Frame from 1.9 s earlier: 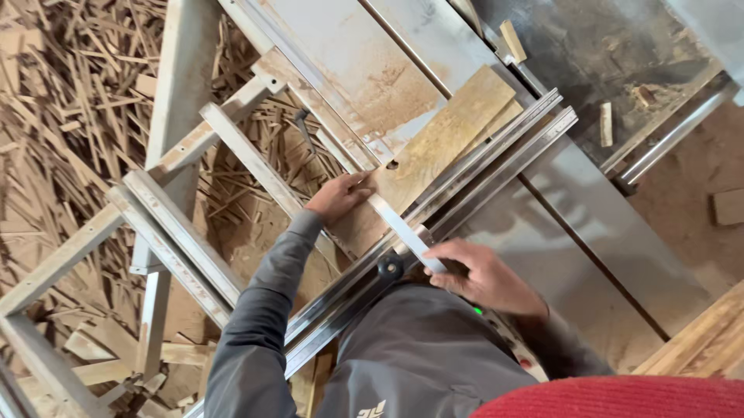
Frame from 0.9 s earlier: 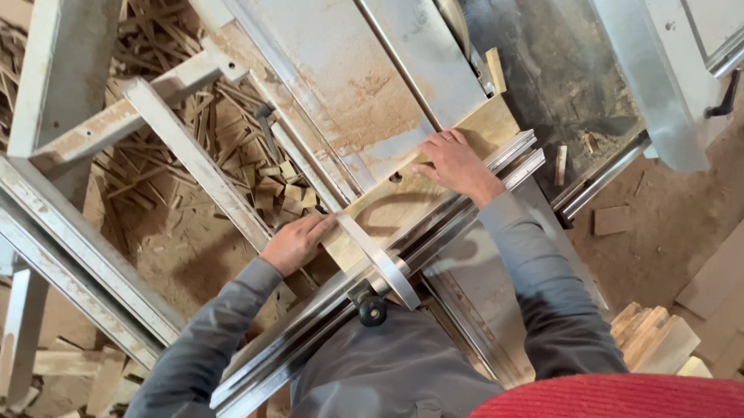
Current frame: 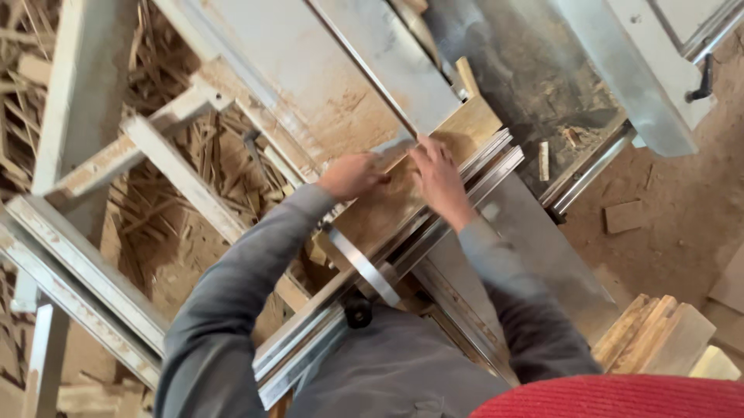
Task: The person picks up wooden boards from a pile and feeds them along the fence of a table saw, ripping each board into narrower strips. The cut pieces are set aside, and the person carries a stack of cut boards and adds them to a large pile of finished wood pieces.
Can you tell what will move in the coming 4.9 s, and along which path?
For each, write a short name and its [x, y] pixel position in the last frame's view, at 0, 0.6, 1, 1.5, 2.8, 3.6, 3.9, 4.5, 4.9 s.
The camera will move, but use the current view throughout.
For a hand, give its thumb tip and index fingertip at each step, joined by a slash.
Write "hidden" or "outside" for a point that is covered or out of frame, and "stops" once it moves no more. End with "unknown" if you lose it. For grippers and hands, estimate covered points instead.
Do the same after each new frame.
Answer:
pair of short wooden boards: [407, 186] [415, 175] [398, 155] [365, 120] [413, 150] [458, 140] [451, 154] [447, 167] [449, 173]
sliding saw table with crosscut fence: [448, 215] [456, 196] [441, 169] [408, 134] [453, 173] [472, 207] stops
left hand: [384, 178]/[381, 161] [399, 167]/[385, 161] [378, 149]/[365, 142] [353, 112]/[340, 101] [426, 141]/[422, 143] [423, 150]/[426, 128] [406, 182]/[418, 148] [392, 214]/[399, 178] [391, 215]/[384, 195]
right hand: [412, 177]/[412, 153] [396, 217]/[401, 214] [376, 196]/[380, 193] [345, 155]/[350, 152] [395, 200]/[399, 194] [477, 148]/[469, 129] [461, 188]/[464, 158] [503, 111]/[518, 90] [496, 110]/[502, 103]

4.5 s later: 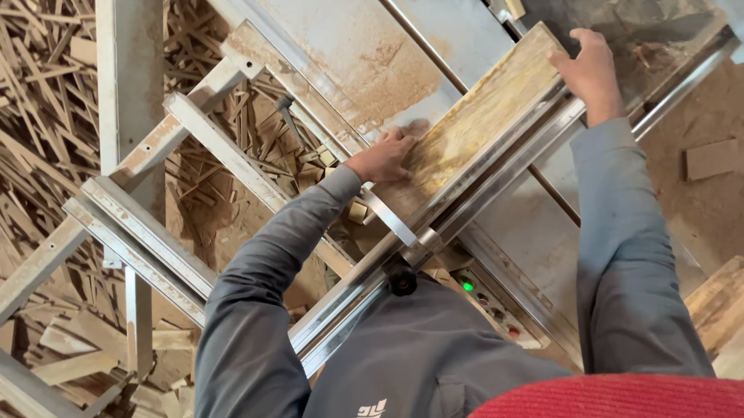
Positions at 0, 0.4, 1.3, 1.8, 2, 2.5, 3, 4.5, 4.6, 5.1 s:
pair of short wooden boards: [474, 122] [477, 128] [473, 121] [472, 127] [474, 123] [459, 132] [440, 125] [586, 245] [580, 235] [617, 220]
yellow-stained wooden board: hidden hidden hidden hidden hidden hidden hidden [684, 351] [682, 344] [712, 328]
sliding saw table with crosscut fence: [500, 168] [500, 168] [510, 148] [512, 151] [514, 150] [505, 150] [489, 142] [508, 120] stops
left hand: [413, 178]/[421, 138] [412, 179]/[404, 157] [432, 158]/[416, 134] [425, 158]/[411, 135] [424, 157]/[411, 131] [414, 147]/[416, 104] [410, 144]/[411, 102] [582, 242]/[564, 237] [575, 240]/[555, 224] [578, 264]/[556, 255]
right hand: [544, 48]/[566, 18] [536, 47]/[544, 37] [424, 199]/[429, 193] [428, 194]/[437, 196] [431, 194]/[440, 195] [427, 196]/[435, 196] [412, 191]/[418, 189] [570, 393]/outside [565, 385]/outside [567, 340]/[618, 375]

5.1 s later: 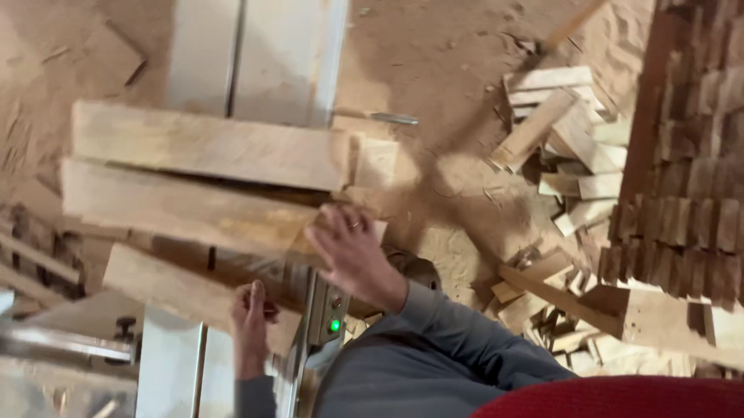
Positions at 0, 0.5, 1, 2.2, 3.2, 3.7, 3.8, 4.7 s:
pair of short wooden boards: [198, 296] [173, 291] stops
yellow-stained wooden board: [203, 209] [209, 222] [46, 402] outside outside outside outside outside
wooden board with orange-stained end: hidden [209, 239] [53, 379] outside outside stops
left hand: [256, 280]/[266, 287] [259, 252]/[272, 239] outside/[84, 391] outside outside outside outside outside
right hand: [315, 268]/[306, 226] [325, 298]/[314, 261] [296, 381]/[257, 372] outside outside outside outside outside

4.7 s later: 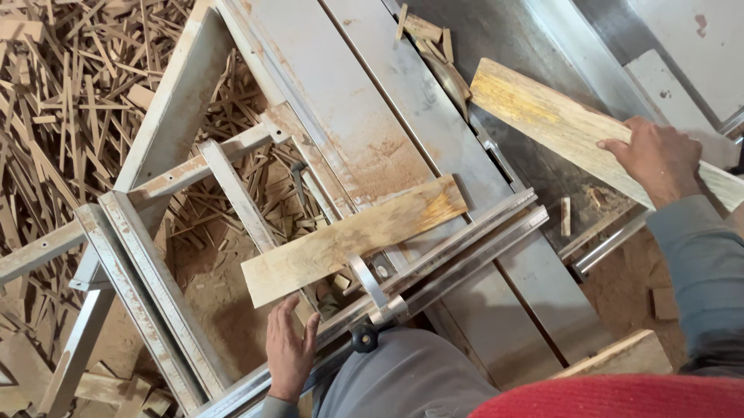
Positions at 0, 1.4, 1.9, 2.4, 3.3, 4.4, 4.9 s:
yellow-stained wooden board: [599, 137] hidden outside [487, 97] [373, 223] [416, 249] [429, 241]
wooden board with orange-stained end: [355, 240] [355, 240] [355, 240] [354, 239] [367, 253] [420, 257] [428, 245]
curved metal flip stop with black knob: [370, 284] [370, 284] [370, 284] [370, 284] [381, 279] [402, 326] [402, 326]
left hand: [316, 314]/[294, 296] [333, 324]/[311, 309] [335, 321]/[316, 309] [234, 277]/[223, 270] [321, 235]/[329, 209] [327, 285]/[329, 272] [346, 273]/[345, 274]

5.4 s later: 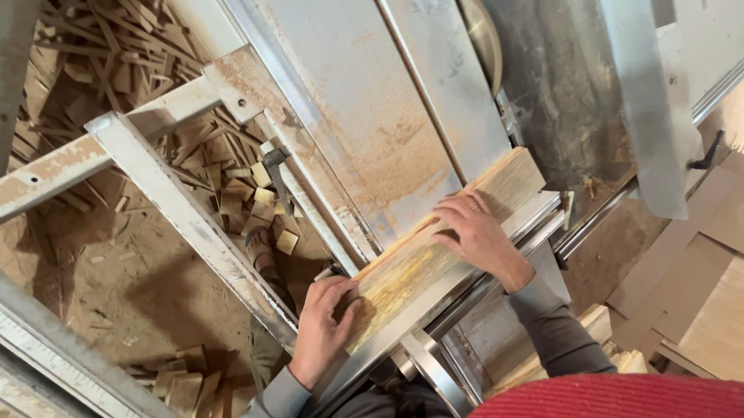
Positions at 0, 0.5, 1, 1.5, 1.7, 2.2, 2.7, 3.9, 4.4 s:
yellow-stained wooden board: [436, 246] [438, 247] [427, 231] [439, 227] [442, 231] [439, 230] [435, 234] [420, 234] [419, 230]
sliding saw table with crosscut fence: [488, 267] [488, 267] [482, 258] [498, 254] [500, 255] [491, 250] [484, 249] [476, 247] [476, 247]
left hand: [357, 305]/[352, 286] [359, 304]/[356, 282] [405, 212]/[408, 200] [410, 213]/[397, 201] [410, 216]/[399, 205] [408, 212]/[398, 199] [415, 214]/[408, 197] [300, 317]/[323, 266] [301, 317]/[321, 263]
right hand: [435, 240]/[435, 215] [435, 229]/[437, 211] [425, 246]/[433, 225] [425, 293]/[430, 289] [425, 296]/[432, 292] [424, 294]/[429, 290] [425, 292]/[430, 291] [400, 235]/[410, 210] [400, 233]/[407, 207]

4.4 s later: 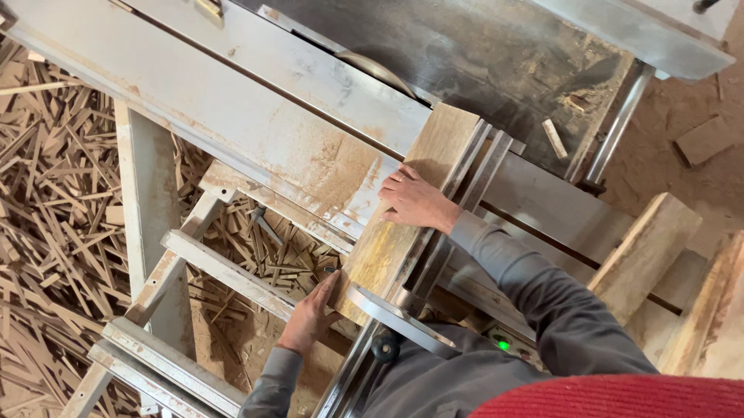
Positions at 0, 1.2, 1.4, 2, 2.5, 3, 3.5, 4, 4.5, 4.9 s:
yellow-stained wooden board: [403, 211] [409, 204] [407, 208] [397, 209] [395, 208] [396, 210] [424, 160] [436, 141] [422, 150] [425, 175]
wooden board with orange-stained end: [403, 215] [409, 208] [407, 212] [397, 213] [394, 212] [395, 214] [425, 167] [428, 165] [428, 157] [428, 179]
left hand: [343, 319]/[335, 270] [385, 220]/[370, 207] [382, 217]/[368, 206] [381, 203]/[370, 192] [384, 201]/[369, 192] [390, 209]/[382, 168] [413, 188]/[407, 173] [389, 158]/[396, 123] [366, 197]/[372, 173] [372, 238]/[375, 206]
right hand: [384, 221]/[384, 199] [406, 257]/[406, 251] [408, 256]/[406, 250] [403, 252]/[402, 243] [404, 251]/[404, 242] [403, 254]/[405, 245] [460, 183]/[495, 146] [452, 158]/[441, 119] [479, 124]/[489, 73] [474, 87]/[491, 60]

